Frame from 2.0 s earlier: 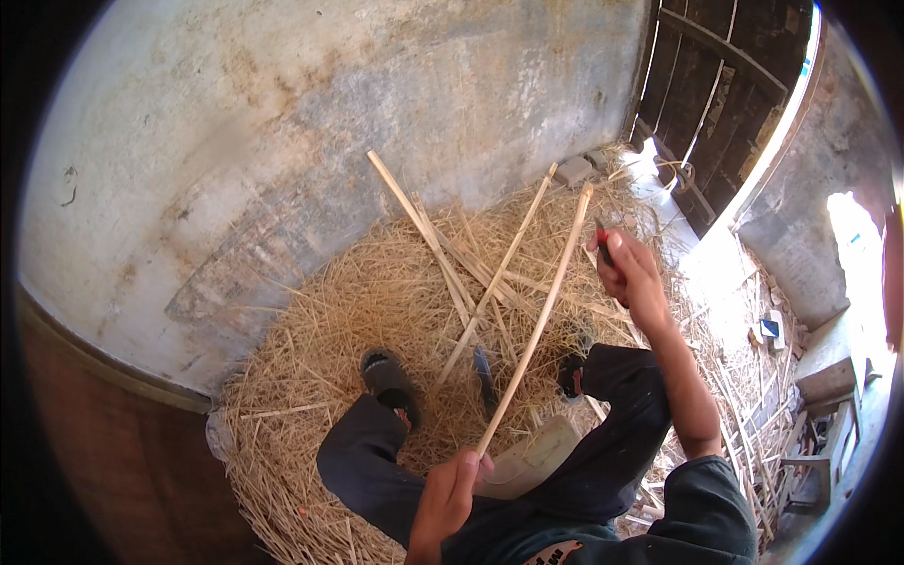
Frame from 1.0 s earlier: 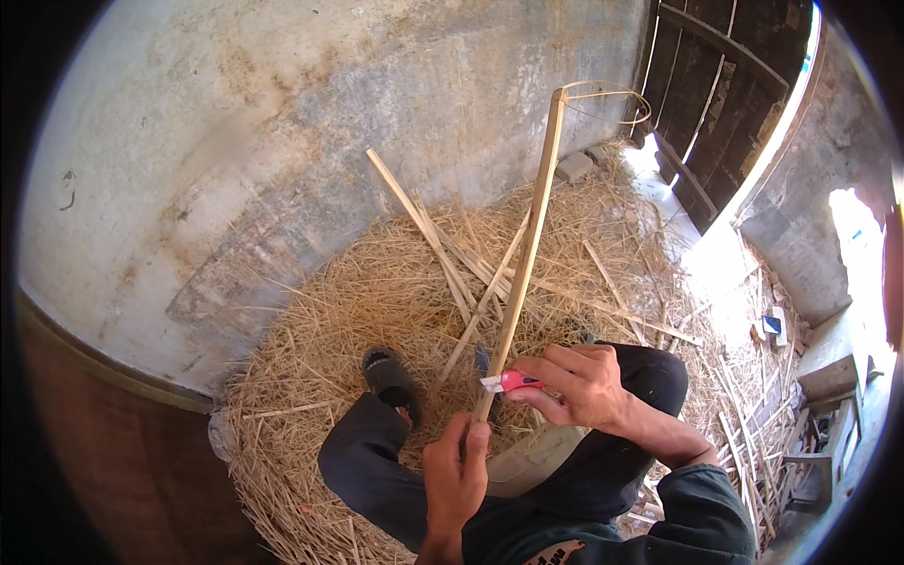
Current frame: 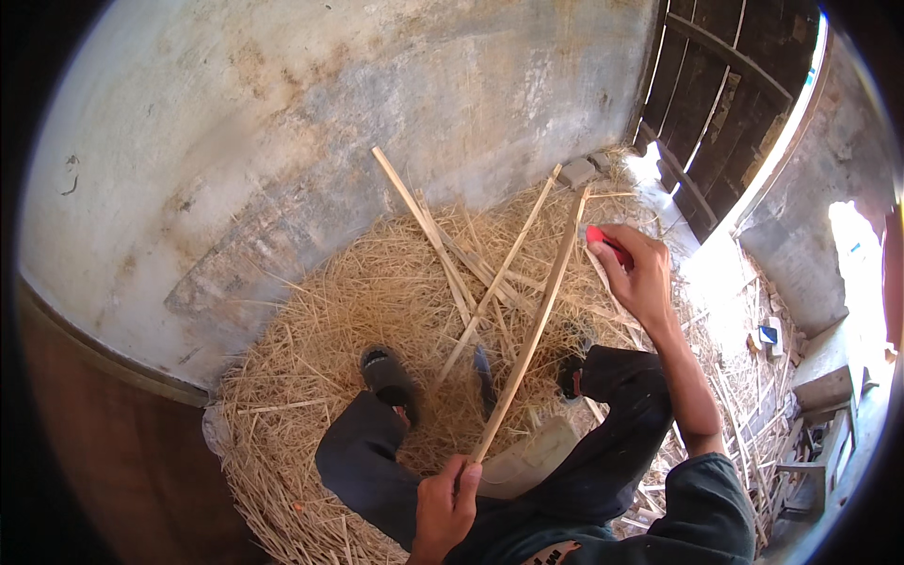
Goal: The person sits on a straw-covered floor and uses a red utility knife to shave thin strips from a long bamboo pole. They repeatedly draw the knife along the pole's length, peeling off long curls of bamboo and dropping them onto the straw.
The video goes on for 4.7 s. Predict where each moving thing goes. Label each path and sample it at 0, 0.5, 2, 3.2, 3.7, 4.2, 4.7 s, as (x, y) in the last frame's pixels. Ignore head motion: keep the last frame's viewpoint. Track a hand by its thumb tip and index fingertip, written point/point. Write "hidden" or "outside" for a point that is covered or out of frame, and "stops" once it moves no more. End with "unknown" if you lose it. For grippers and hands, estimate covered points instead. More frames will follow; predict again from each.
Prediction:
long bamboo strip: (531, 342) (506, 342) (488, 368) (419, 372) (449, 290) (492, 236) (509, 235)
red utility knife: (605, 242) (564, 230) (582, 235) (570, 258) (595, 214) (504, 364) (502, 365)
left hand: (476, 465)/(473, 472) (478, 466)/(477, 472) (452, 447)/(449, 448) (368, 471)/(371, 473) (416, 426)/(420, 427) (452, 403)/(472, 416) (468, 403)/(474, 419)
right hand: (594, 239)/(597, 227) (566, 216)/(550, 234) (560, 236)/(550, 243) (544, 270)/(536, 271) (581, 221)/(580, 211) (504, 385)/(501, 348) (503, 382)/(501, 344)

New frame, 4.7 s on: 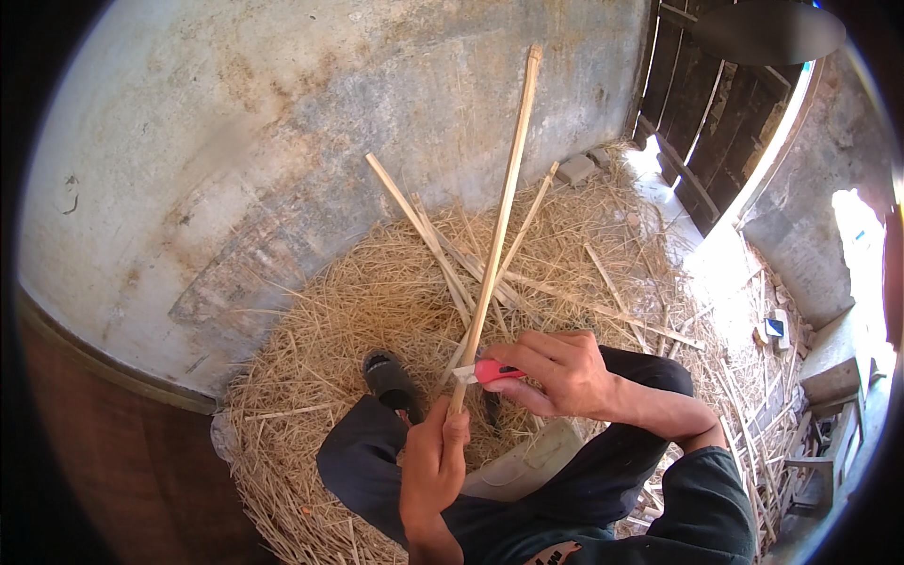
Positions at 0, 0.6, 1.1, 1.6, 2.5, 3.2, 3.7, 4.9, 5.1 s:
long bamboo strip: (499, 240) (489, 246) (502, 273) (524, 332) (500, 332) (508, 338) (496, 333) (504, 280) (504, 268)
red utility knife: (493, 371) (492, 361) (524, 295) (584, 211) (607, 222) (586, 222) (587, 221) (550, 250) (564, 226)
left hand: (458, 410)/(468, 424) (459, 407)/(463, 423) (463, 422)/(464, 438) (470, 461)/(468, 461) (457, 446)/(451, 464) (462, 449)/(450, 466) (450, 446)/(452, 462) (470, 391)/(469, 410) (461, 398)/(472, 428)
right hand: (494, 389)/(491, 351) (493, 377)/(490, 340) (512, 320)/(516, 293) (572, 215)/(579, 200) (574, 231)/(581, 225) (559, 228)/(564, 222) (568, 223)/(571, 206) (543, 265)/(548, 242) (561, 230)/(563, 225)

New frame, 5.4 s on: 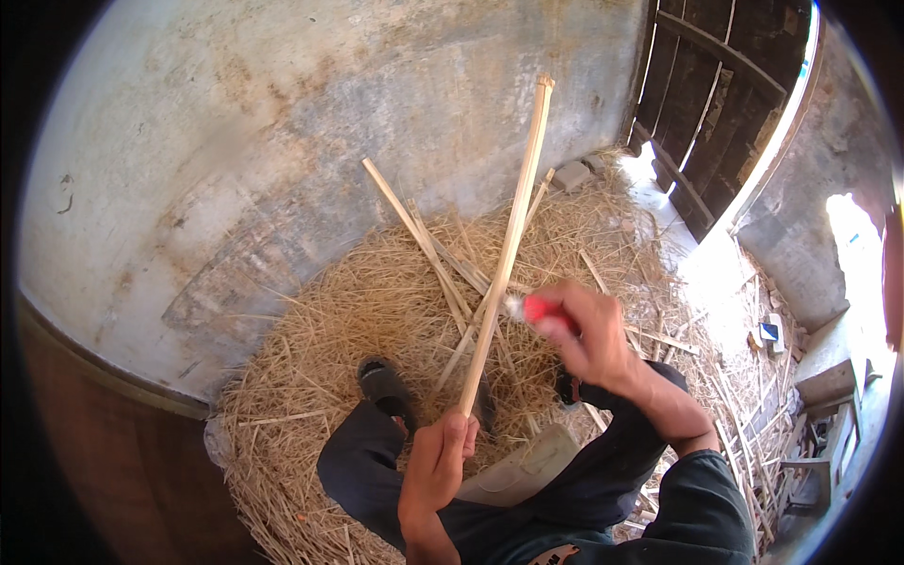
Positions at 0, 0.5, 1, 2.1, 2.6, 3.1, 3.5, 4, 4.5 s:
long bamboo strip: (507, 263) (503, 253) (503, 254) (518, 342) (520, 336) (518, 345) (516, 347) (523, 339) (462, 308)
red utility knife: (540, 308) (496, 374) (499, 364) (578, 221) (578, 224) (600, 228) (604, 226) (615, 228) (605, 225)
left hand: (456, 409)/(473, 440) (458, 409)/(472, 437) (462, 412)/(467, 434) (472, 457)/(473, 479) (462, 459)/(461, 478) (472, 453)/(459, 466) (472, 454)/(458, 466) (469, 457)/(460, 469) (418, 437)/(453, 462)
right hand: (529, 325)/(531, 297) (495, 391)/(497, 357) (496, 383)/(501, 352) (571, 225)/(575, 217) (577, 229)/(571, 244) (574, 228)/(583, 213) (575, 229)/(586, 227) (581, 226)/(582, 231) (583, 221)/(586, 206)

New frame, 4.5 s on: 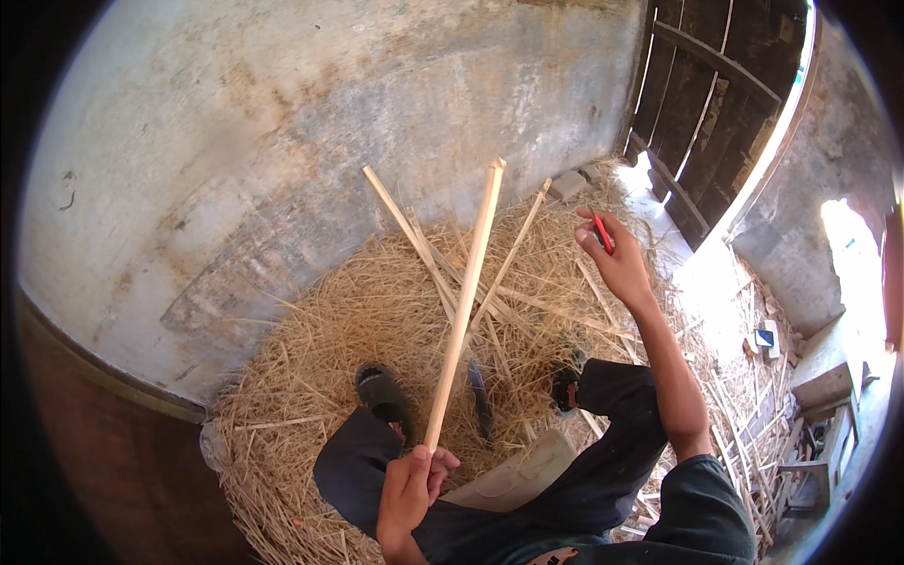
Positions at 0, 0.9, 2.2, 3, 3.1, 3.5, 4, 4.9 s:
long bamboo strip: (462, 314) (501, 284) (492, 248) (505, 313) (504, 318) (515, 346) (505, 337) (523, 351)
red utility knife: (602, 233) (545, 284) (496, 361) (550, 261) (550, 259) (578, 221) (610, 230) (608, 225)
left hand: (418, 440)/(452, 465) (457, 429)/(476, 441) (459, 416)/(467, 430) (467, 453)/(468, 460) (468, 453)/(467, 460) (466, 470)/(465, 479) (456, 465)/(464, 478) (466, 464)/(466, 473)
right hand: (580, 230)/(583, 215) (535, 300)/(531, 287) (494, 379)/(493, 349) (538, 271)/(542, 255) (540, 262)/(544, 248) (567, 221)/(573, 208) (612, 201)/(590, 216) (579, 223)/(586, 216)

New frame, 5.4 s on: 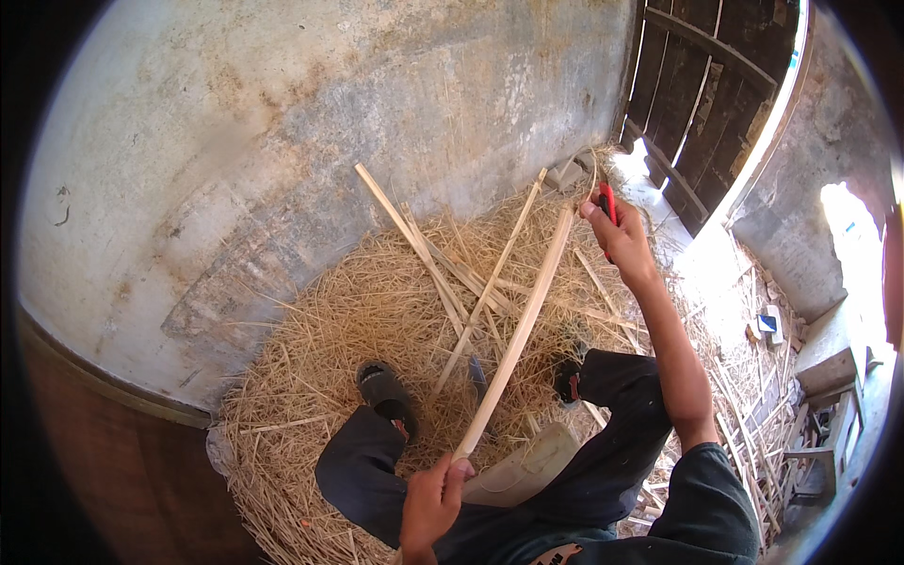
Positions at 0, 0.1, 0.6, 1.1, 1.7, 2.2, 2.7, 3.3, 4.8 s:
long bamboo strip: (521, 339) (517, 339) (479, 300) (484, 268) (500, 237) (484, 225) (476, 218) (474, 225) (520, 279)
red utility knife: (609, 209) (614, 212) (579, 241) (550, 262) (517, 344) (488, 386) (481, 390) (481, 385) (622, 186)
left hand: (463, 461)/(466, 470) (460, 460)/(465, 470) (441, 446)/(459, 469) (442, 427)/(462, 445) (457, 407)/(472, 424) (447, 400)/(464, 423) (437, 395)/(463, 410) (469, 396)/(465, 396) (474, 429)/(473, 441)
right hand: (583, 208)/(584, 215) (589, 204)/(588, 211) (559, 262)/(558, 250) (535, 277)/(544, 261) (506, 364)/(506, 339) (487, 402)/(486, 370) (480, 407)/(483, 373) (480, 402)/(484, 366) (614, 192)/(610, 185)

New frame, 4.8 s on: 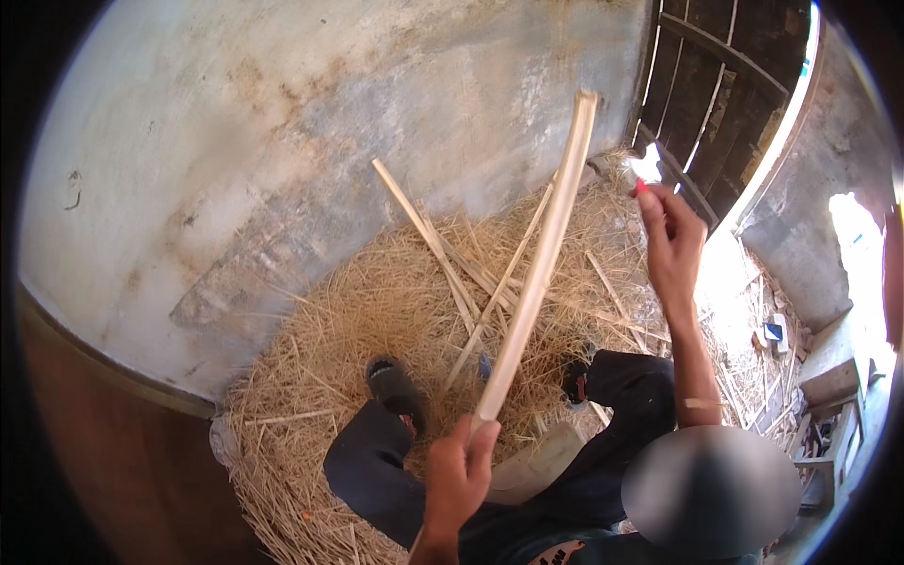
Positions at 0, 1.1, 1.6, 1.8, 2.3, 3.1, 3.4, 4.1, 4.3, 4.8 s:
long bamboo strip: (540, 275) (520, 233) (529, 236) (527, 267) (538, 302) (551, 323) (549, 339) (530, 326) (533, 309) (536, 294)
red utility knife: (641, 189) (509, 389) (519, 378) (551, 321) (586, 276) (611, 238) (622, 230) (597, 258) (557, 350) (527, 386)
left hand: (490, 423)/(487, 435) (487, 401)/(488, 403) (492, 405)/(490, 413) (494, 418)/(490, 429) (494, 443)/(485, 457) (513, 436)/(500, 417) (503, 446)/(497, 431) (496, 435)/(487, 409) (500, 424)/(490, 398) (500, 415)/(498, 396)
right hand: (634, 195)/(630, 187) (510, 402)/(510, 369) (519, 385)/(525, 352) (538, 337)/(546, 307) (561, 292)/(566, 274) (597, 244)/(604, 227) (606, 237)/(613, 221) (598, 252)/(582, 259) (543, 363)/(547, 339) (522, 402)/(527, 373)

